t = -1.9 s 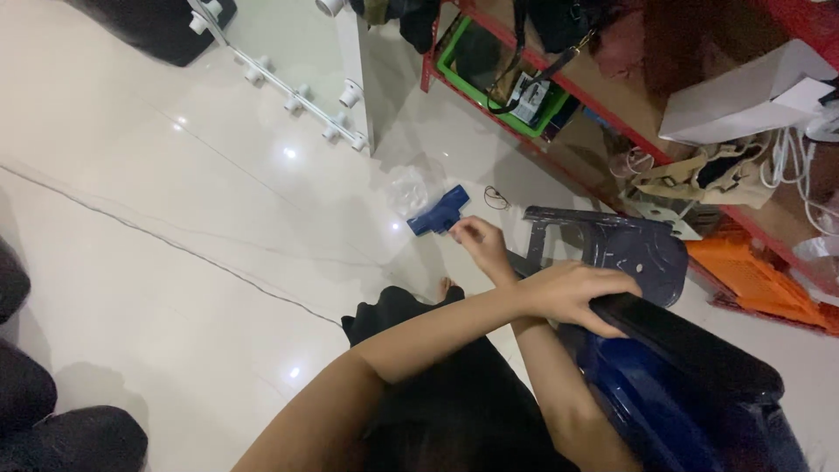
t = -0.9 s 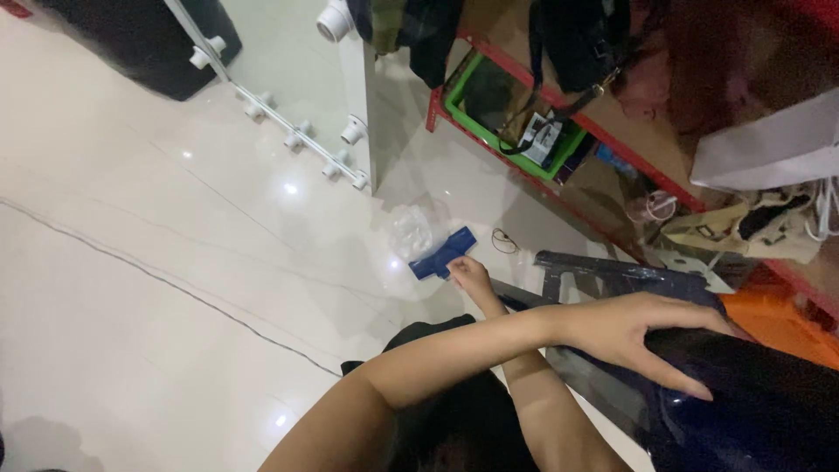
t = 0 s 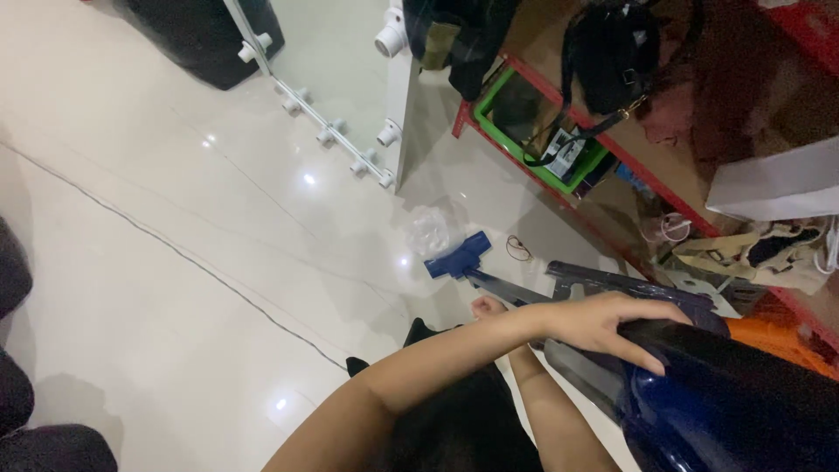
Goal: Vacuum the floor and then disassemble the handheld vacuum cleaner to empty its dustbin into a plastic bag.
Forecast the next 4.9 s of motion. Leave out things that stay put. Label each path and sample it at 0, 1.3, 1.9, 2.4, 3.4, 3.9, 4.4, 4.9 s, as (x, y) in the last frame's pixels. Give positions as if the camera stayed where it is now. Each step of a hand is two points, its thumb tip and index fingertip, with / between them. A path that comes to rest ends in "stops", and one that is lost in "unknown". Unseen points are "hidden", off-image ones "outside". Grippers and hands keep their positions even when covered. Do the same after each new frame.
blue handheld vacuum cleaner: (708, 406) (595, 392) (574, 348) (549, 397) (560, 419) (563, 416) (553, 405) (538, 401)
left hand: (655, 371)/(687, 335) (536, 331)/(555, 302) (525, 294)/(542, 265) (530, 357)/(560, 291) (587, 376)/(605, 319) (587, 377)/(608, 319) (548, 353)/(572, 289) (518, 274)/(532, 264)
right hand: (472, 308)/(472, 306) (456, 378)/(455, 356) (596, 409)/(602, 377) (550, 354)/(565, 317) (580, 365)/(590, 317) (588, 368)/(588, 320) (554, 354)/(560, 310) (526, 370)/(539, 308)

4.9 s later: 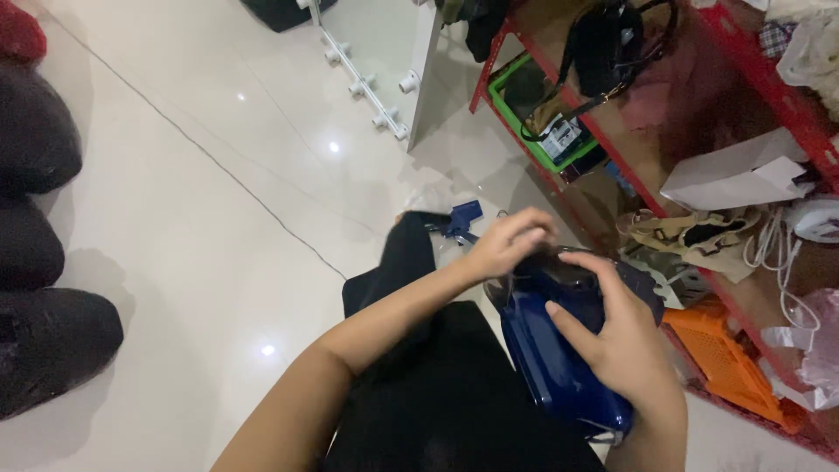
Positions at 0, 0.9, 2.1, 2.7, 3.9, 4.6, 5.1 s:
blue handheld vacuum cleaner: (557, 334) (579, 318) (551, 390) outside (301, 387) (235, 336) (178, 323)
clear plastic bag: (463, 206) (484, 211) (534, 296) (438, 434) (243, 355) (172, 305) (97, 314)
left hand: (543, 236)/(555, 232) (458, 227)/(457, 221) (515, 291)/(528, 236) (454, 424)/(449, 414) (337, 345)/(343, 345) (279, 325)/(295, 338) (179, 354)/(234, 345)
right hand: (550, 306)/(568, 255) (591, 325)/(605, 267) (591, 352)/(602, 309) outside/(535, 457) (327, 368)/(385, 345) (262, 332)/(326, 318) (159, 332)/(229, 322)

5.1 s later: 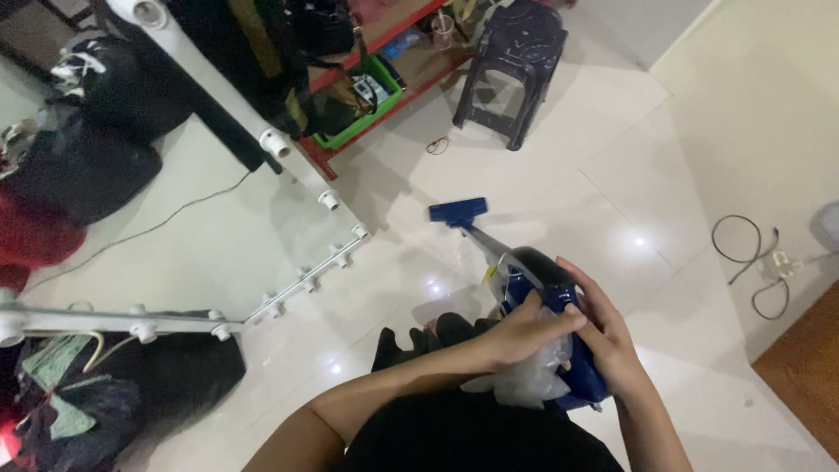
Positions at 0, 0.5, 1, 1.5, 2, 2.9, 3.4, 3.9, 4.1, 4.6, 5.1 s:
blue handheld vacuum cleaner: (548, 315) (522, 308) (525, 299) (511, 297) (514, 293) (512, 293) (510, 292) (500, 275) (480, 270) (392, 276) (127, 434)
clear plastic bag: (531, 370) (504, 353) (492, 328) (476, 319) (479, 316) (475, 314) (474, 313) (469, 302) (448, 298) (347, 329) (171, 470)
left hand: (575, 316)/(565, 294) (544, 297)/(542, 287) (529, 259)/(538, 262) (510, 248)/(514, 248) (510, 244)/(514, 246) (507, 242)/(513, 248) (506, 242)/(511, 247) (492, 229)/(498, 228) (454, 225)/(464, 222) (319, 269)/(338, 263) outside/(82, 448)
right hand: (565, 307)/(562, 260) (537, 302)/(538, 255) (530, 256)/(528, 222) (512, 246)/(508, 212) (514, 246)/(509, 209) (510, 247)/(506, 209) (508, 247)/(507, 209) (489, 219)/(487, 192) (454, 217)/(446, 192) (335, 258)/(309, 225) outside

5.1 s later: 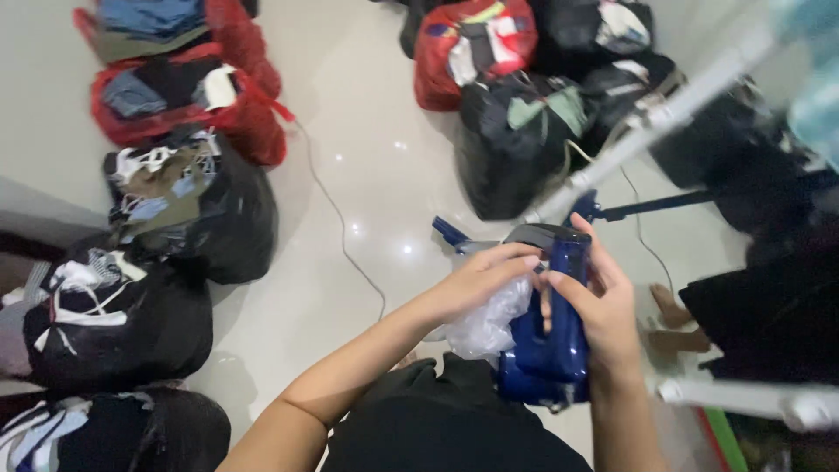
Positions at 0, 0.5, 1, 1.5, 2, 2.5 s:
blue handheld vacuum cleaner: (545, 317) (414, 64) outside outside outside outside
clear plastic bag: (488, 320) (378, 92) (291, 1) outside outside outside
left hand: (529, 261)/(544, 259) (394, 24)/(415, 28) outside outside outside outside
right hand: (550, 279)/(571, 219) (413, 12)/outside outside outside outside outside

